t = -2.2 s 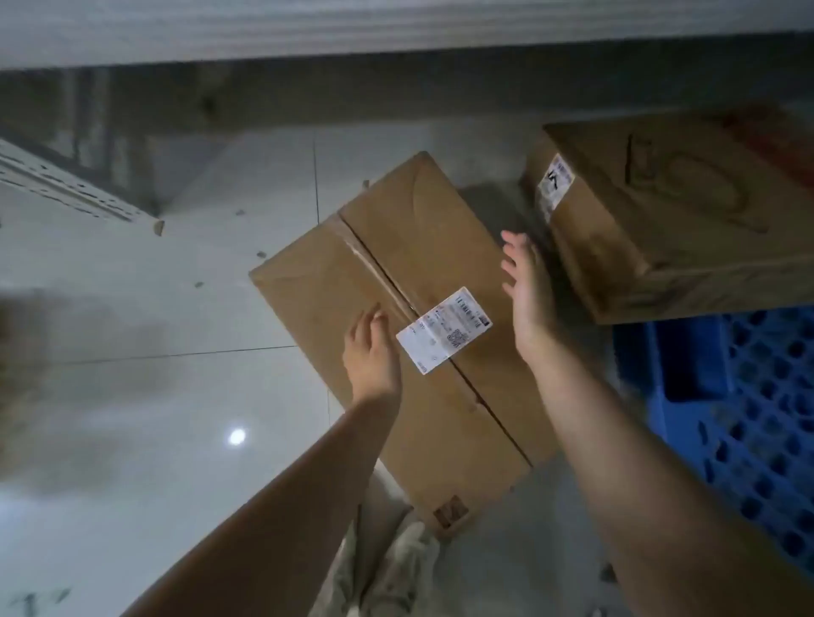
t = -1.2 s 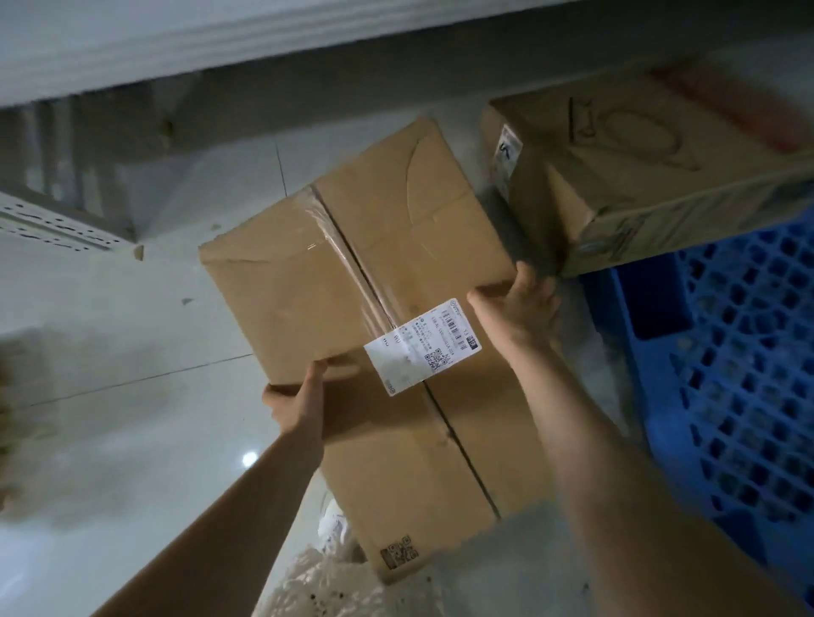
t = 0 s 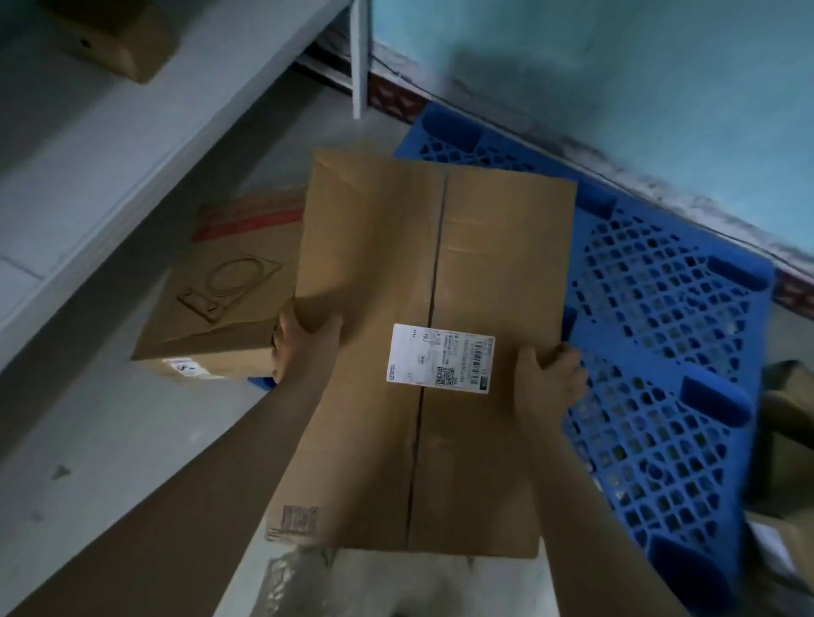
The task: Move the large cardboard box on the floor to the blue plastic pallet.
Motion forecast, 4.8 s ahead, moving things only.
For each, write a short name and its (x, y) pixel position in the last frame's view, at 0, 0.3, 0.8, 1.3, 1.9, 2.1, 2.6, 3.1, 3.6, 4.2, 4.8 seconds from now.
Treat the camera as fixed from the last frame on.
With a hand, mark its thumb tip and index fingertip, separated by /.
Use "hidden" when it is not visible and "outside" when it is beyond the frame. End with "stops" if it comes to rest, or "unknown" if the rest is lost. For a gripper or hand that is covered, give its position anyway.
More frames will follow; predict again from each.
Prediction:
large taped cardboard box with white label: (426, 354) (463, 321) (455, 334) (450, 329) stops
induction cooker box with red print: (229, 286) (229, 286) (229, 286) (229, 286) (229, 286) (229, 286) (250, 290) (261, 273) (358, 250) (468, 306) (457, 333)
left hand: (336, 317)/(291, 299) (413, 279)/(382, 253) (413, 294)/(387, 271) (387, 276)/(383, 261) (244, 293)/(254, 280) (252, 293)/(262, 286) (233, 300)/(240, 293) (215, 323)/(225, 330) (254, 242)/(215, 248) (395, 273)/(351, 255) (378, 316)/(343, 295)
right hand: (530, 351)/(562, 350) (540, 347)/(568, 354) (523, 360)/(547, 362) (502, 326)/(515, 329) (285, 279)/(318, 277) (283, 296)/(328, 299) (264, 309)/(309, 313) (266, 270)/(315, 266) (443, 248)/(448, 260) (579, 354)/(575, 370) (548, 402)/(544, 416)

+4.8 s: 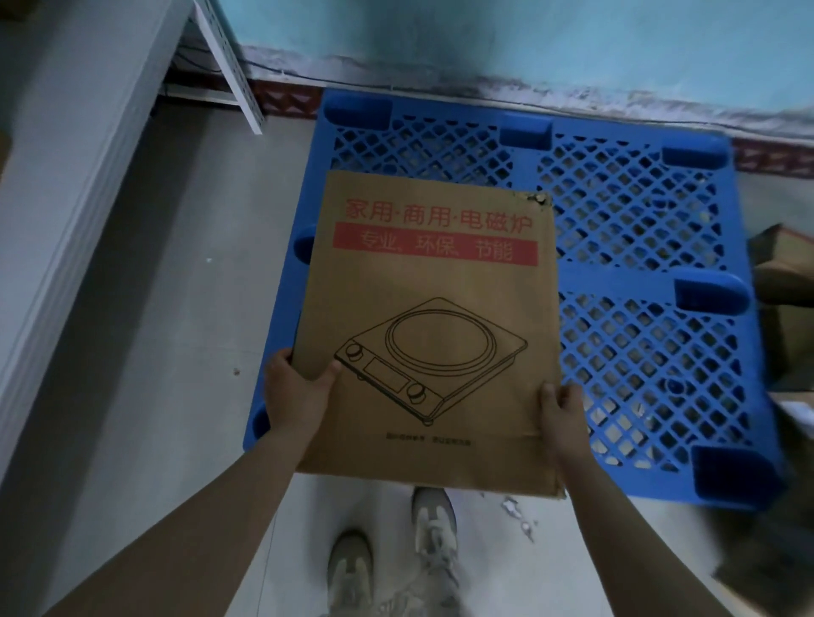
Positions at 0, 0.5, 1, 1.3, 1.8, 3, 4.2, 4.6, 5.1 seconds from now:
induction cooker box with red print: (432, 337) (423, 334) (372, 335) stops
left hand: (340, 360)/(296, 350) (312, 300)/(312, 282) unknown
right hand: (546, 381)/(547, 396) (551, 341)/(573, 325) unknown

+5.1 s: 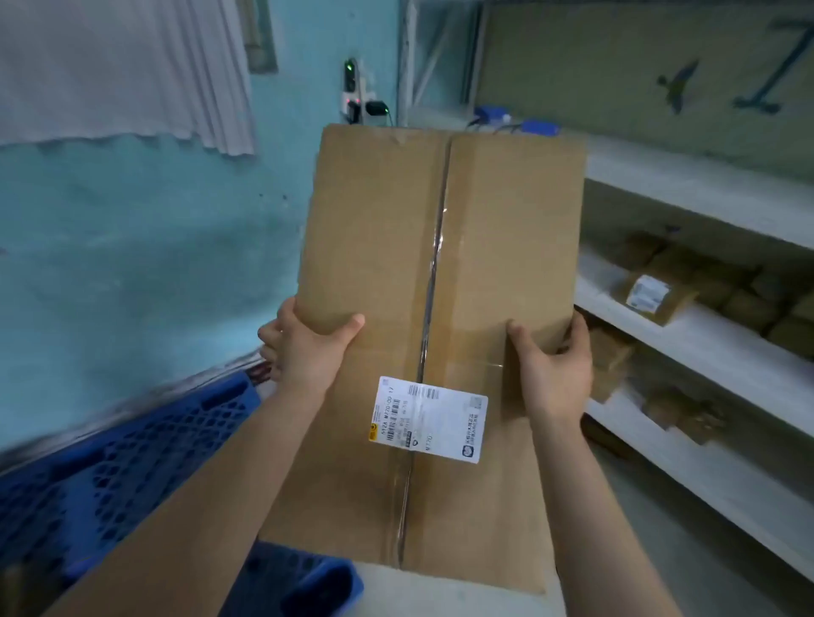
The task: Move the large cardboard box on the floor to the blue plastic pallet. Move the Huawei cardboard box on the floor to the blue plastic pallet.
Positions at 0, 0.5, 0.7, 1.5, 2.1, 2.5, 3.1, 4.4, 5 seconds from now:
large taped cardboard box with yellow-marked label: (426, 350) (98, 300) (25, 352) (138, 540) (184, 608) outside outside hidden hidden
left hand: (359, 310)/(294, 295) outside outside outside outside outside outside outside outside
right hand: (517, 317)/(565, 304) (128, 242)/(231, 219) (15, 288)/(98, 264) (113, 465)/(152, 437) (165, 533)/(200, 505) (165, 554)/(198, 528) (179, 566)/(204, 536) outside outside

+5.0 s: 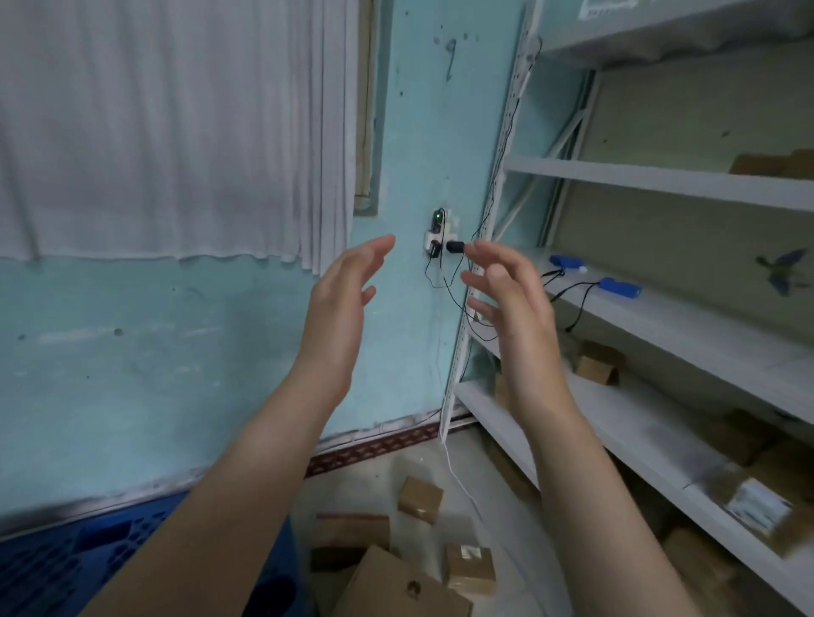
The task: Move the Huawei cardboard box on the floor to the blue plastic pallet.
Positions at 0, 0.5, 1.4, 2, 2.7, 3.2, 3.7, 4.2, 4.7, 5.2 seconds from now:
flat Huawei cardboard box: (401, 592) (401, 592) (401, 592) (398, 607) (373, 540) (221, 525) outside outside outside outside
left hand: (369, 251)/(402, 239) (411, 318)/(429, 310) (385, 564)/(389, 559) (363, 608)/(338, 593) (328, 567)/(288, 563) (188, 546)/(118, 562) outside outside outside (22, 581)/(38, 563)
right hand: (490, 266)/(470, 243) (503, 334)/(492, 323) (453, 598)/(455, 586) outside (414, 569)/(443, 555) (312, 512)/(344, 486) outside outside outside (127, 576)/(145, 548)

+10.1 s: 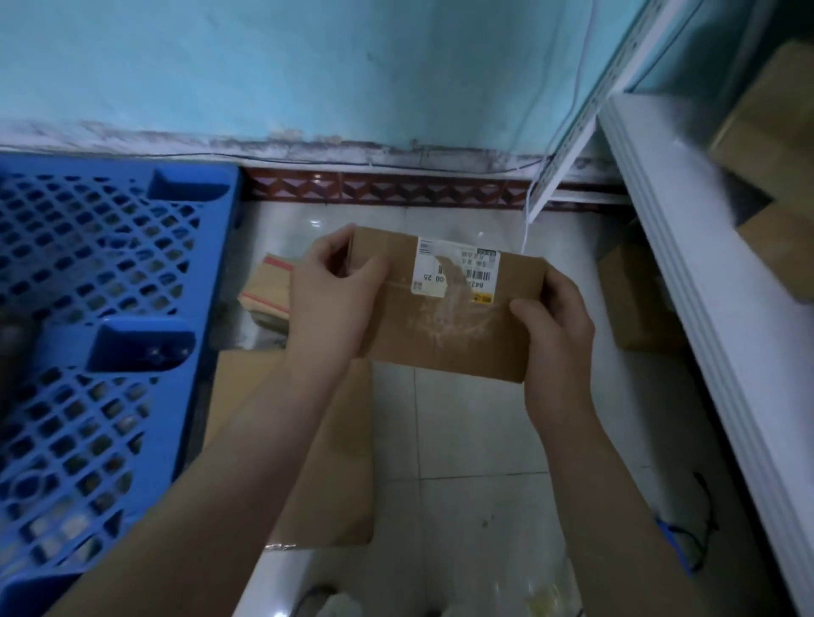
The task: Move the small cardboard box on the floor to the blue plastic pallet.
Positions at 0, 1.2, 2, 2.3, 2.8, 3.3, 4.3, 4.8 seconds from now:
small cardboard box with torn label: (443, 305) hidden outside outside outside outside hidden hidden

